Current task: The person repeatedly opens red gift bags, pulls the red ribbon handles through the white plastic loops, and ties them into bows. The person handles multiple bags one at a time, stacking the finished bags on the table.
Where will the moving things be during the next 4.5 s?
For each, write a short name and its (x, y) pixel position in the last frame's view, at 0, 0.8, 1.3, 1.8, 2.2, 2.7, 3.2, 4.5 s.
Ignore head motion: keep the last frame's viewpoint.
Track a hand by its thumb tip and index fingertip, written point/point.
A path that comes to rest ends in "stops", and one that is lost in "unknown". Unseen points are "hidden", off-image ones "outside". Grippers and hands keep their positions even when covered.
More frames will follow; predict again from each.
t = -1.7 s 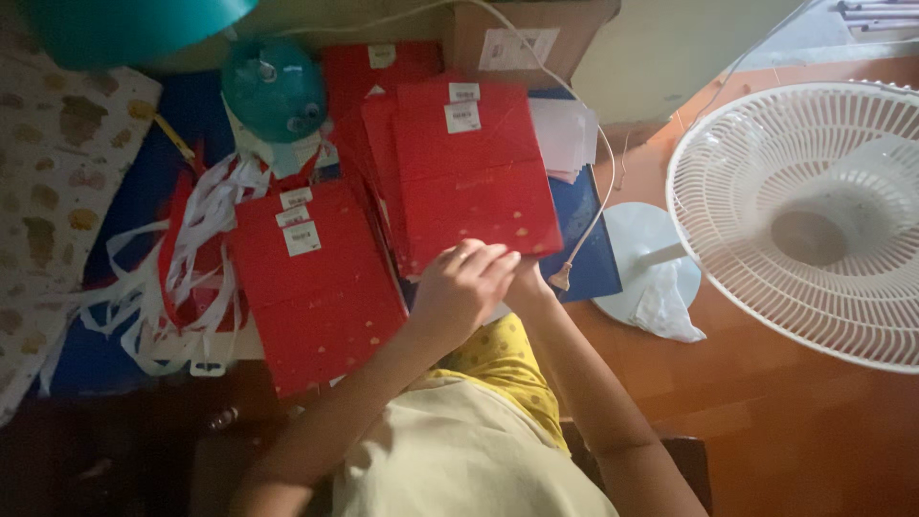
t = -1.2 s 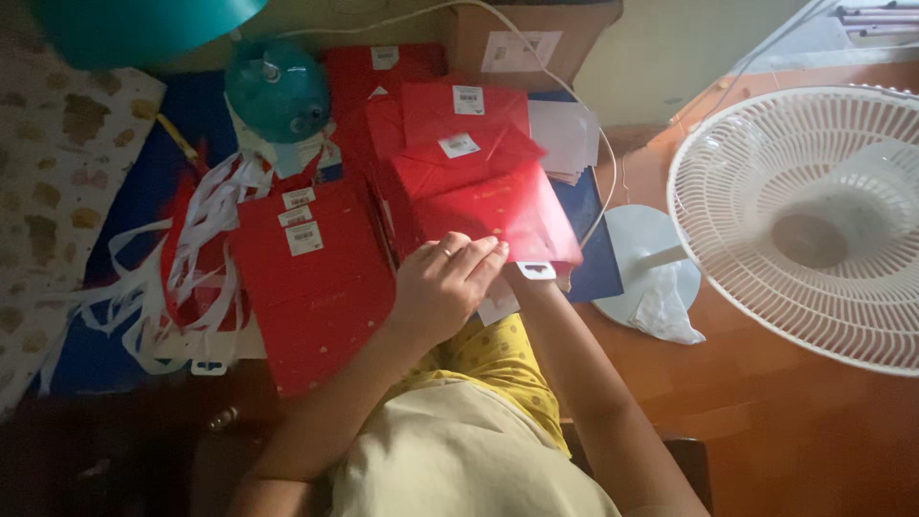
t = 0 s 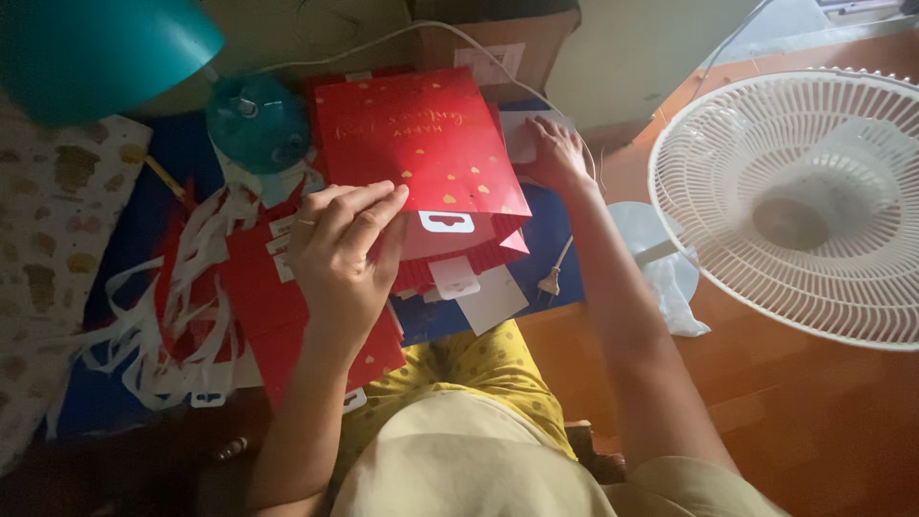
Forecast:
red Valentine's gift bag with gold hearts: (416, 161) (465, 192) (462, 184) (480, 207) (511, 266) (531, 275) (560, 259) (471, 190)
white cardboard insert: (528, 141) (544, 134) (568, 124) (492, 192) (511, 302) (519, 299) hidden hidden
left hand: (404, 206)/(403, 188) (416, 116)/(411, 99) (431, 131)/(434, 115) (419, 175)/(475, 138) (448, 253)/(524, 206) (482, 265)/(540, 207) (484, 268)/(543, 209) (362, 257)/(319, 107)
right hand: (499, 170)/(522, 108) (545, 160)/(552, 157) (597, 125)/(601, 129) (545, 155)/(538, 149) (571, 275)/(567, 267) (527, 267)/(517, 252) (516, 273)/(506, 249) (544, 252)/(592, 118)

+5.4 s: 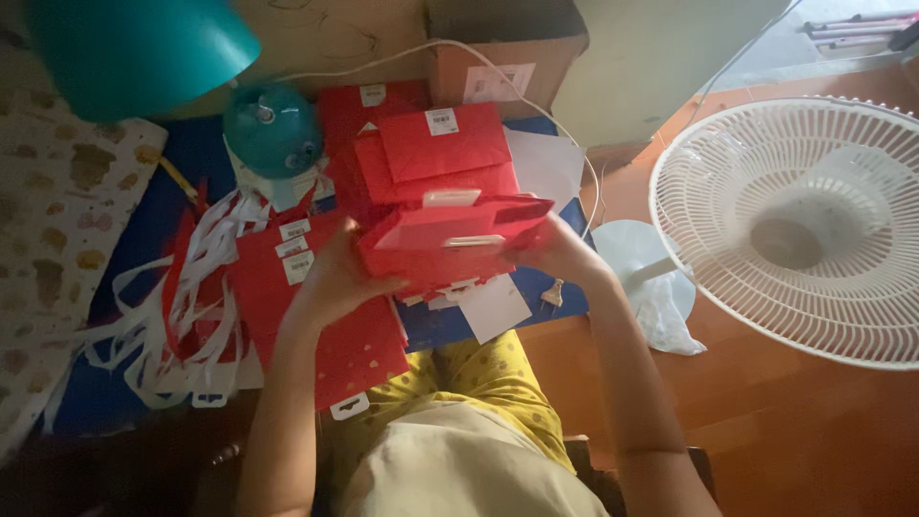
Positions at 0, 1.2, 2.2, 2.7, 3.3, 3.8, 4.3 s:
red Valentine's gift bag with gold hearts: (452, 241) (453, 224) (455, 228) (456, 248) (452, 244) (457, 260) (470, 264)
left hand: (407, 283)/(374, 225) (377, 226)/(402, 206) (412, 191)/(385, 144) (427, 222)/(437, 201) (425, 227)/(444, 204) (405, 206)/(394, 156) (417, 233)/(446, 217)
right hand: (505, 258)/(504, 213) (523, 213)/(506, 167) (509, 185)/(539, 130) (503, 219)/(490, 187) (487, 239)/(471, 198) (501, 211)/(484, 191) (495, 231)/(471, 203)

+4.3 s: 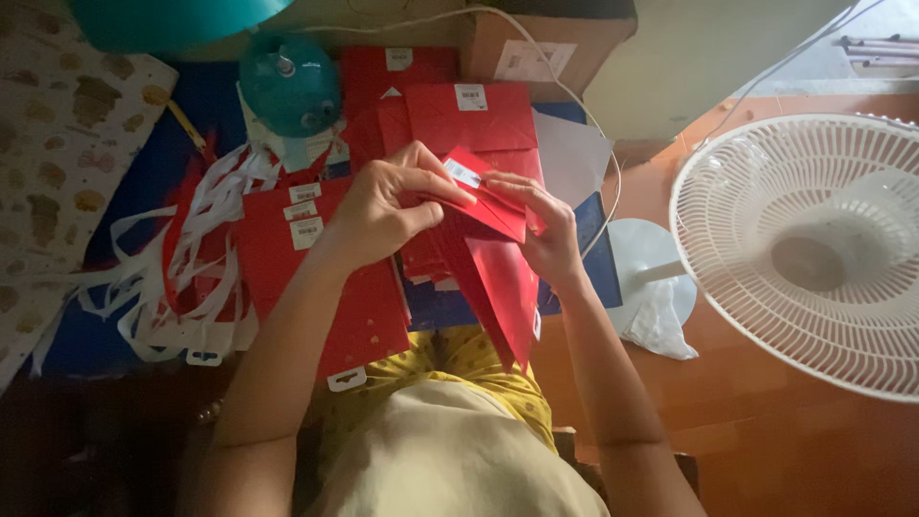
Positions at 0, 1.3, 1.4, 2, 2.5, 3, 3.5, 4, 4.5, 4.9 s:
red Valentine's gift bag with gold hearts: (491, 251) (466, 203) (468, 205) (467, 207) (467, 207) (467, 207) (457, 212) (456, 219) (456, 218) (454, 230)
red ribbon: hidden hidden hidden (212, 153) (435, 222) (499, 351) (438, 365) (458, 334) (460, 296) (463, 257)
left hand: (435, 212)/(468, 199) (416, 159)/(394, 123) (381, 157)/(363, 132) (233, 142)/(224, 142) (416, 255)/(419, 252) (474, 336)/(470, 327) (460, 293)/(459, 279) (464, 292)/(470, 276) (473, 296)/(474, 287) (431, 230)/(433, 233)
right hand: (512, 218)/(493, 186) (421, 229)/(433, 174) (420, 228)/(433, 173) (373, 254)/(359, 239) (456, 219)/(440, 219) (598, 287)/(585, 281) (495, 320)/(488, 322) (477, 297)/(479, 292) (480, 310)/(475, 304) (494, 294)/(489, 306)

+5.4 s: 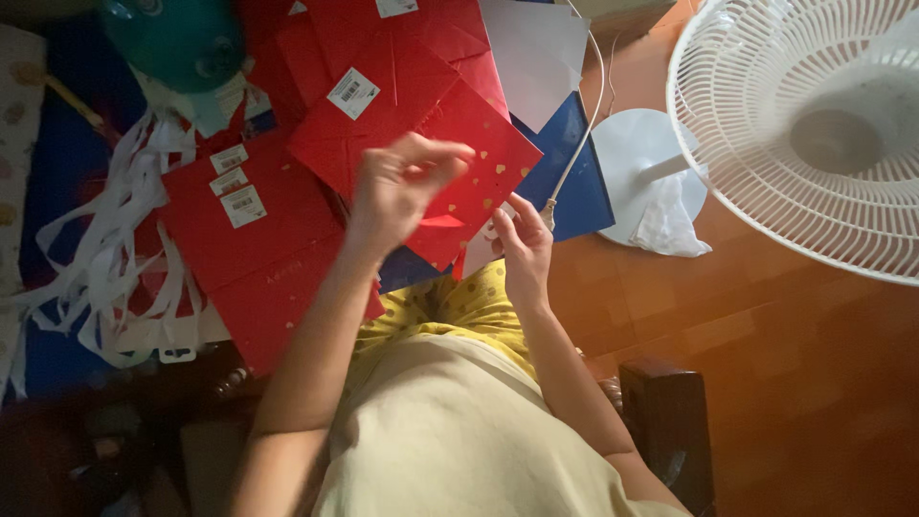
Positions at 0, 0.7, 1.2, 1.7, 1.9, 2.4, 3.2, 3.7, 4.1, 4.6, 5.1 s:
red Valentine's gift bag with gold hearts: (416, 151) (409, 151) (409, 161) (410, 160) (410, 160) (408, 149) (408, 162) (394, 173) (390, 174) (367, 148) (373, 148)
red ribbon: (438, 221) (449, 265) (446, 229) (465, 205) (536, 200) (507, 215) (393, 174) stops
left hand: (454, 162)/(459, 155) (478, 194)/(480, 188) (475, 179)/(472, 155) (458, 164)/(460, 147) (469, 190)/(465, 158) (459, 237)/(449, 226) (345, 173)/(342, 166) (349, 187)/(353, 163) (306, 147)/(315, 107) (274, 94)/(280, 57) (302, 88)/(310, 47)
right hand: (499, 213)/(498, 192) (506, 213)/(496, 194) (495, 196)/(488, 191) (550, 215)/(542, 213) (591, 214)/(585, 213) (559, 211)/(551, 210) (462, 249)/(452, 230) (451, 202)/(454, 130) (442, 208)/(423, 153) (452, 241)/(430, 226) (441, 231)/(436, 216)

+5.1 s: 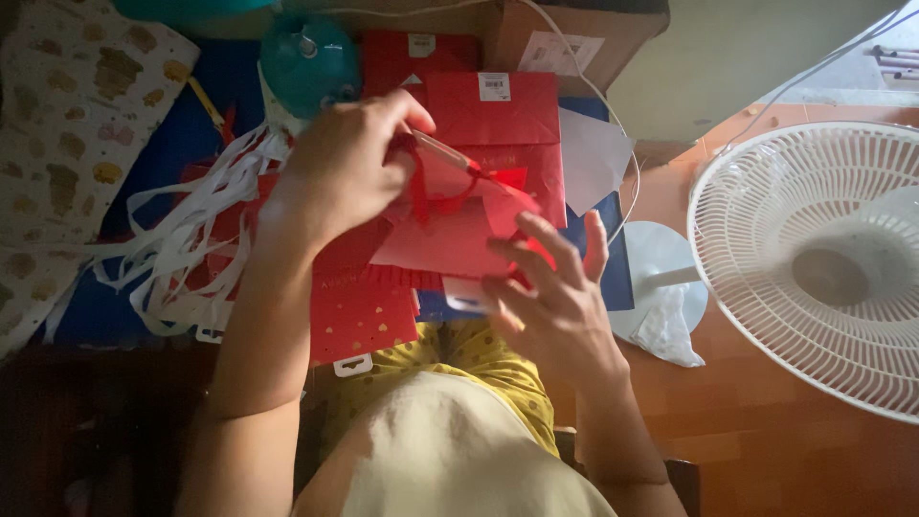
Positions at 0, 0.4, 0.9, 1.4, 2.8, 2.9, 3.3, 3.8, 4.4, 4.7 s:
red Valentine's gift bag with gold hearts: (452, 215) (463, 218) (411, 187) (374, 231) (385, 227) stops
red ribbon: hidden hidden hidden hidden (434, 278) (458, 302) (486, 323) (460, 322) (503, 321) (565, 334)
left hand: (406, 157)/(423, 130) (441, 236)/(460, 181) (477, 240)/(466, 191) (361, 196)/(360, 186) (431, 261)/(410, 246) (441, 271)/(422, 255) (462, 311)/(461, 300) (469, 300)/(472, 299) (482, 330)/(482, 330) (489, 379)/(492, 371)
right hand: (488, 294)/(491, 282) (508, 249)/(505, 211) (541, 217)/(549, 181) (448, 243)/(441, 216) (446, 282)/(441, 251) (459, 289)/(449, 270) (598, 266)/(591, 259) (487, 313)/(465, 289) (567, 270)/(553, 263) (647, 249)/(642, 242)

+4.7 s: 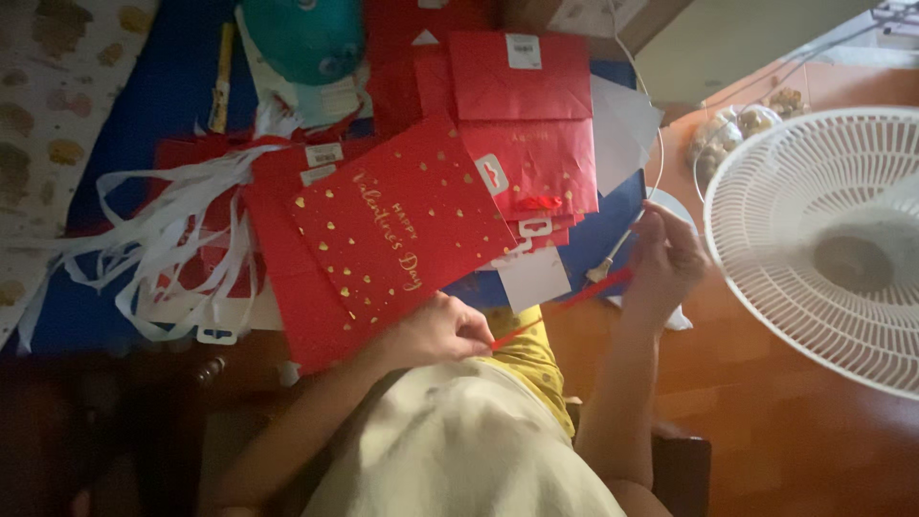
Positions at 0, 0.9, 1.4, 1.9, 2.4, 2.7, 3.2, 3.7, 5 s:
red Valentine's gift bag with gold hearts: (402, 223) (365, 235) (361, 239) (370, 242) (375, 232) (382, 236) (388, 241) (363, 251) (378, 274)
red ribbon: (563, 304) (449, 302) (444, 301) (442, 300) (470, 298) (446, 267) (397, 258) (375, 284) (412, 321)
left hand: (486, 351)/(489, 342) (460, 251)/(443, 225) (443, 257)/(447, 251) (444, 264)/(448, 255) (453, 274)/(448, 266) (429, 262)/(425, 261) (339, 231)/(329, 208) (365, 231)/(368, 199) (402, 263)/(404, 246)
right hand: (648, 217)/(642, 209) (484, 263)/(477, 252) (466, 250)/(465, 243) (467, 255)/(466, 250) (481, 271)/(465, 260) (475, 263)/(468, 267) (475, 268)/(478, 270) (443, 284)/(434, 260) (478, 298)/(491, 266)

